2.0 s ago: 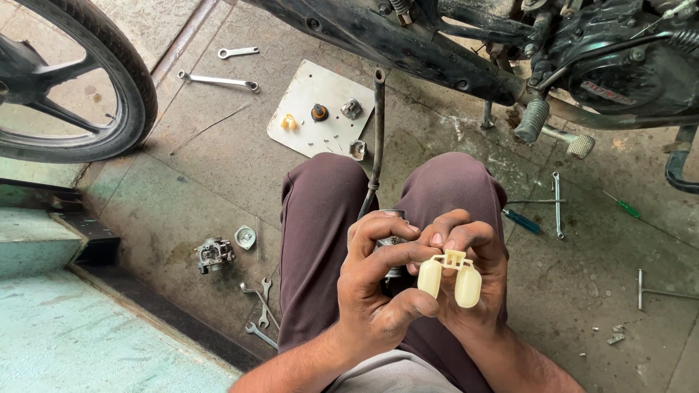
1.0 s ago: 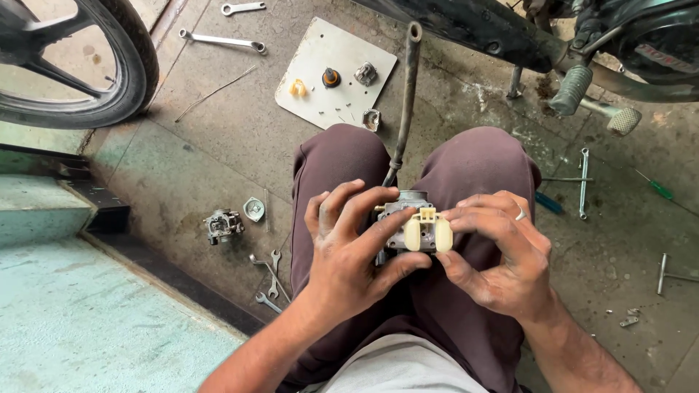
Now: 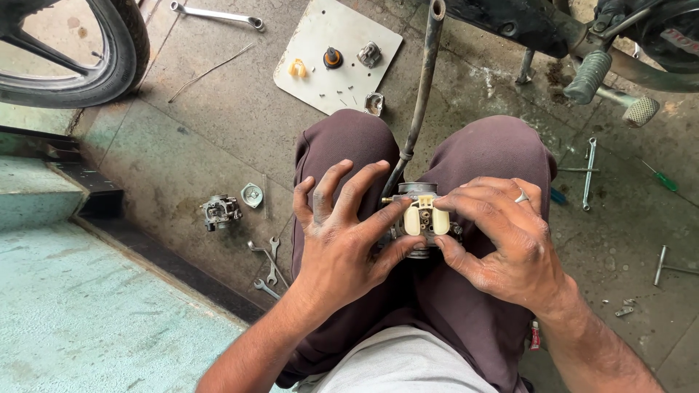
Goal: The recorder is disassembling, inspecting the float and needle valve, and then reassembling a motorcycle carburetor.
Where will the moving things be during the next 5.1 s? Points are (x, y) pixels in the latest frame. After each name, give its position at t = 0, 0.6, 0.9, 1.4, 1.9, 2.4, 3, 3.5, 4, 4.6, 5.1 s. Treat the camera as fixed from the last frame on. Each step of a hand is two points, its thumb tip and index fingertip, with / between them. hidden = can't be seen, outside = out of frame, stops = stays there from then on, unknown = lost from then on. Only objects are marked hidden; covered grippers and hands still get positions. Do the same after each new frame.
cream plastic twin float: (426, 217) (425, 215) (426, 218) (425, 218) (426, 217) (425, 216) (428, 219) (430, 223) (360, 227) (374, 243) (433, 212)
left hand: (421, 245)/(403, 207) (420, 244)/(405, 205) (420, 245)/(405, 207) (426, 249)/(418, 195) (424, 248)/(427, 197) (424, 249)/(427, 194) (426, 258)/(427, 192) (429, 262)/(417, 196) (367, 268)/(344, 198) (350, 283)/(376, 210) (405, 249)/(417, 194)
right hand: (436, 242)/(444, 205) (436, 241)/(441, 204) (438, 243)/(443, 205) (440, 246)/(444, 205) (444, 244)/(447, 205) (444, 244)/(445, 214) (444, 242)/(450, 218) (444, 241)/(458, 216) (441, 217)/(414, 200) (466, 222)/(463, 205) (453, 228)/(453, 209)

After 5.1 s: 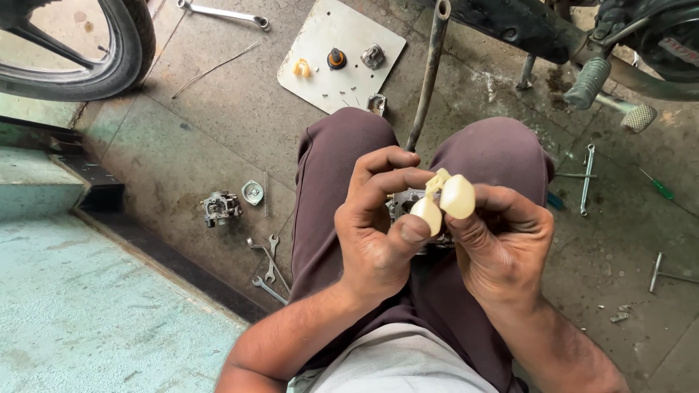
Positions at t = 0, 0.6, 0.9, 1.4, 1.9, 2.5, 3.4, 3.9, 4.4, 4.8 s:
cream plastic twin float: (442, 201) (486, 244) (491, 249) (489, 268) (489, 270) (484, 267) (444, 233) (437, 213) stops
carburetor body with hose: (413, 213) (413, 213) (413, 213) (413, 213) (413, 213) (413, 213) (413, 213) (429, 214) stops
left hand: (418, 231)/(427, 183) (492, 305)/(461, 204) (496, 313)/(473, 210) (488, 340)/(476, 228) (489, 339)/(473, 227) (490, 337)/(469, 228) (449, 268)/(431, 206) (437, 250)/(428, 191) (433, 250)/(427, 191) (431, 249)/(428, 190)
right hand: (460, 218)/(460, 200) (488, 234)/(473, 218) (494, 243)/(470, 222) (490, 258)/(468, 231) (493, 262)/(472, 239) (468, 257)/(467, 227) (468, 254)/(483, 228) (454, 232)/(462, 214) stops

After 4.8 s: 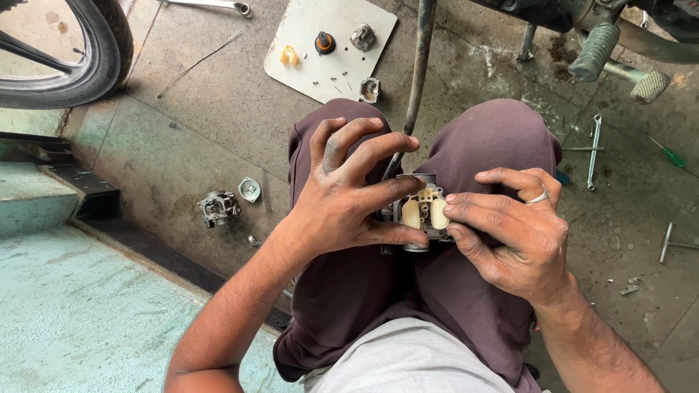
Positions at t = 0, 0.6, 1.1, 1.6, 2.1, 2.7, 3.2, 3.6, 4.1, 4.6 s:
cream plastic twin float: (425, 210) (424, 209) (423, 209) (422, 210) (418, 215) (392, 223) (377, 216) (372, 212) (389, 193) (416, 213)
carburetor body with hose: (419, 214) (419, 214) (418, 213) (418, 214) (416, 218) (391, 202) (374, 188) (369, 183) (384, 170) (418, 209)
thin metal float pin: (349, 86) (349, 86) (349, 86) (349, 86) (349, 86) (349, 86) hidden hidden hidden (445, 197)
left hand: (424, 248)/(417, 186) (423, 247)/(418, 185) (421, 247)/(415, 186) (421, 246)/(414, 188) (417, 246)/(408, 192) (395, 252)/(377, 199) (372, 229)/(362, 199) (362, 204)/(359, 202) (387, 225)/(373, 171) (416, 244)/(407, 189)
right hand: (444, 229)/(451, 212) (444, 229)/(452, 213) (443, 228)/(450, 210) (438, 229)/(442, 203) (490, 175)/(500, 144) (399, 92)/(397, 85) (365, 88)/(364, 86) (365, 88)/(362, 86) (475, 26)/(477, 26) (456, 202)/(464, 191)

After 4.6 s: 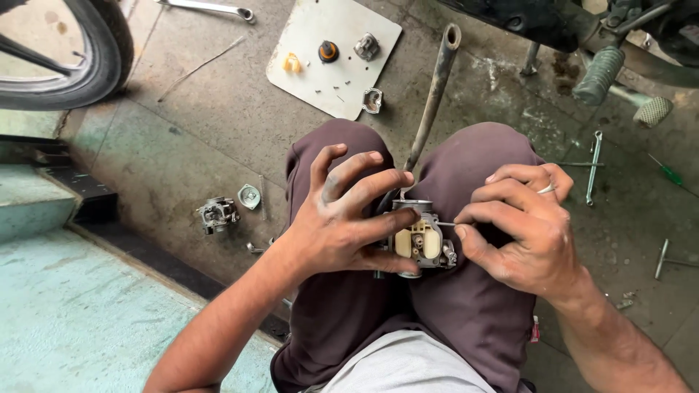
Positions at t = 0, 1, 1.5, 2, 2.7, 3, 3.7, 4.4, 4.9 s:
cream plastic twin float: (417, 240) (419, 245) (418, 246) (417, 245) (413, 238) (417, 233) (474, 298) (395, 219) (434, 201)
carburetor body with hose: (419, 240) (419, 245) (417, 246) (416, 245) (412, 239) (416, 237) (463, 295) (388, 221) (418, 140)
left hand: (416, 270)/(409, 217) (419, 279)/(411, 222) (418, 279)/(410, 222) (417, 282)/(408, 222) (419, 292)/(385, 161) (406, 284)/(390, 172) (451, 318)/(430, 297) (334, 246)/(361, 160) (458, 221)/(426, 50)
right hand: (456, 230)/(464, 221) (443, 231)/(449, 218) (438, 227)/(439, 210) (434, 228)/(437, 212) (448, 237)/(452, 221) (434, 282)/(451, 231) (486, 312)/(521, 286) (442, 227)/(441, 191) (451, 229)/(509, 138)

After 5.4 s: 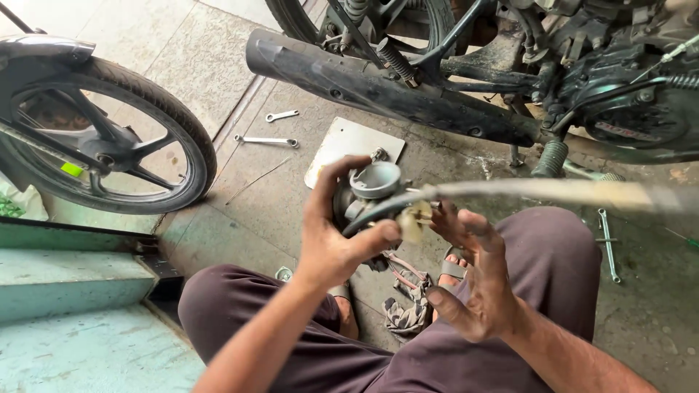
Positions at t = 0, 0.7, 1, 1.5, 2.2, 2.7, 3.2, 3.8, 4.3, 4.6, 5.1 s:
cream plastic twin float: (413, 221) (383, 237) (393, 241) (418, 251) (405, 243) (399, 240) (391, 235) (392, 228) (388, 235) (378, 228) (361, 217)
carburetor body with hose: (378, 203) (361, 230) (367, 225) (390, 232) (389, 229) (374, 225) (372, 219) (371, 213) (370, 216) (370, 207) (340, 205)
left hand: (401, 240)/(370, 161) (315, 210)/(343, 194) (330, 199)/(350, 194) (360, 197)/(375, 189) (362, 199)/(375, 191) (335, 187)/(362, 184) (330, 179)/(354, 177) (336, 175)/(357, 172) (340, 175)/(358, 180) (355, 184)/(353, 183) (303, 166)/(323, 163)
right hand: (427, 286)/(463, 211) (405, 301)/(417, 233) (405, 299)/(430, 226) (408, 293)/(431, 239) (409, 291)/(445, 234) (417, 292)/(451, 235) (414, 289)/(447, 217) (418, 285)/(451, 213) (587, 218)/(575, 194) (614, 234)/(598, 227) (606, 242)/(600, 242)

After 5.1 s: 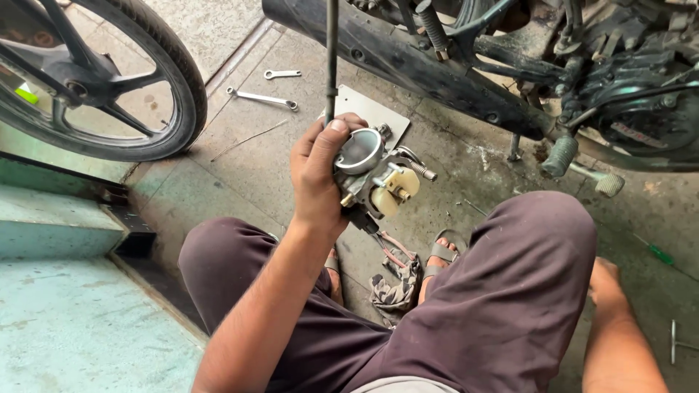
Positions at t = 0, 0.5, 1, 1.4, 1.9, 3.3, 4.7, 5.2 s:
cream plastic twin float: (394, 190) (316, 217) (294, 222) (298, 219) (320, 206) (248, 214) (350, 251) (342, 251)
carburetor body with hose: (372, 175) (310, 216) (293, 210) (295, 207) (320, 206) (263, 214) (341, 245) (327, 244)
metal carburetor float bowl: hidden (373, 141) (364, 112) (365, 102) (391, 16) (614, 264) hidden (327, 262)
left hand: (339, 126)/(358, 125) (270, 185)/(297, 176) (255, 192)/(273, 185) (256, 188)/(277, 182) (275, 185)/(309, 171) (245, 193)/(280, 181) (294, 222)/(318, 210) (288, 234)/(299, 214)
right hand: (596, 243)/(589, 242) (462, 186)/(463, 179) (397, 178)/(401, 144) (396, 175)/(405, 150) (473, 149)/(499, 114) (590, 297)/(624, 288) (557, 232)/(531, 222) (426, 313)/(407, 238)

